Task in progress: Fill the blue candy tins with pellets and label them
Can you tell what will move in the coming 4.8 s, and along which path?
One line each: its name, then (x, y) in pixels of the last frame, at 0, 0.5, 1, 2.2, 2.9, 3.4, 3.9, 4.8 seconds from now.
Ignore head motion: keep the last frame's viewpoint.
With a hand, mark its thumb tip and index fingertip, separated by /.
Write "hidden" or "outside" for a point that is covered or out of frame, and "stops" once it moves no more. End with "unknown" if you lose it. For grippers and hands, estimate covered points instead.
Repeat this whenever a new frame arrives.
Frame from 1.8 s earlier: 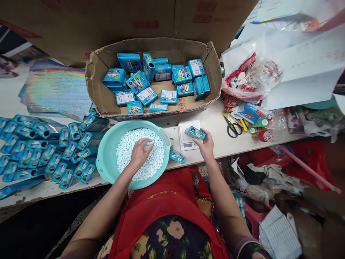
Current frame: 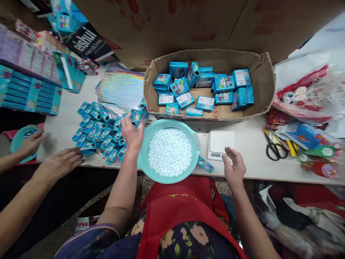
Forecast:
blue candy tin: (137, 117) (146, 121) (141, 118) stops
blue candy tin: (205, 165) (209, 164) (231, 142) (230, 140) (222, 152) (229, 148) (229, 143) (230, 144)
left hand: (141, 122)/(131, 114) (155, 124)/(153, 121) (191, 149)/(191, 145) (198, 139)/(197, 135) (209, 135)/(212, 137) (193, 138)/(194, 136) (178, 143)/(177, 139) (176, 141)/(176, 138)
right hand: (224, 155)/(228, 147) (206, 167)/(209, 161) (228, 143)/(234, 139) (228, 143)/(235, 139) (220, 156)/(225, 148) (227, 152)/(234, 147) (239, 154)/(250, 147) (236, 157)/(242, 148)

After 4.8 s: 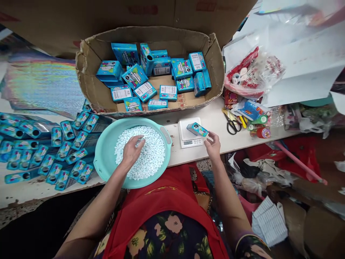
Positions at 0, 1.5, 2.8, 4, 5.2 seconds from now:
blue candy tin: (198, 130) (111, 131) hidden hidden hidden
blue candy tin: (168, 92) (168, 92) hidden (199, 166) (144, 157)
left hand: (144, 140)/(144, 137) (100, 139)/(97, 128) (156, 160)/(160, 148) (139, 139)/(144, 141) (122, 141)/(125, 145)
right hand: (205, 141)/(208, 132) (150, 150)/(156, 132) unknown

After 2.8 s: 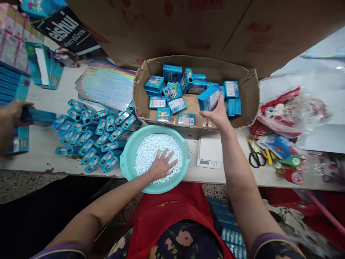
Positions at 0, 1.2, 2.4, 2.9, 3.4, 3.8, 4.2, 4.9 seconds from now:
blue candy tin: hidden (215, 191) (166, 165) (167, 163) (172, 166) (178, 171) (183, 170) (179, 167)
left hand: (171, 171)/(178, 160) (164, 147)/(167, 149) (156, 147)/(156, 151) (154, 151)/(155, 152) (163, 160)/(165, 161) (156, 158)/(158, 158) (160, 159)/(152, 153) (156, 160)/(160, 162)

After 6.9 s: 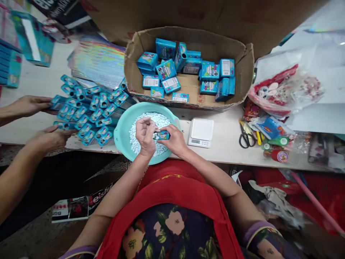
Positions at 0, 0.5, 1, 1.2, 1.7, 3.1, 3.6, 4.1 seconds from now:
blue candy tin: (162, 135) (166, 132) (170, 133) (165, 134) (156, 138) (163, 140) (165, 141) (180, 141)
left hand: (154, 124)/(151, 119) (157, 125)/(154, 120) (169, 135)/(165, 136) (151, 128)/(152, 133) (138, 117)/(142, 128) (143, 124)/(156, 122) (151, 126)/(156, 127) (158, 131)/(159, 130)
right hand: (158, 140)/(159, 132) (158, 138)/(160, 129) (165, 139)/(168, 129) (162, 139)/(166, 130) (156, 142)/(155, 135) (163, 142)/(164, 132) (166, 140)/(167, 131) (179, 141)/(181, 131)

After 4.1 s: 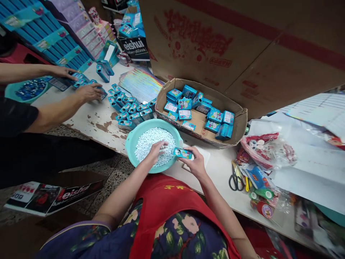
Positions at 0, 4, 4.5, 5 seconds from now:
blue candy tin: (183, 154) (204, 157) stops
left hand: (165, 144)/(165, 144) (159, 187)/(159, 186) (189, 184)/(186, 183) (198, 197)/(200, 198)
right hand: (180, 157)/(183, 150) (198, 196)/(191, 192) (199, 190)/(195, 186) unknown

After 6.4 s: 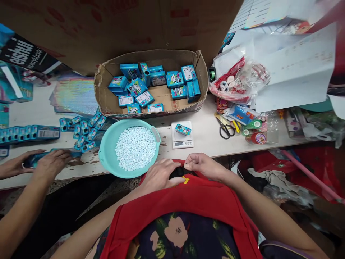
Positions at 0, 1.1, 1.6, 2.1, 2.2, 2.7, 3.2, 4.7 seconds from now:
left hand: (182, 179)/(179, 165) (152, 201)/(162, 189) unknown
right hand: (183, 166)/(186, 168) (196, 167)/(199, 169) (213, 181)/(211, 179) (208, 178)/(201, 174) (205, 179)/(197, 173) (192, 176)/(187, 174) (196, 144)/(199, 138) (175, 138)/(181, 133)

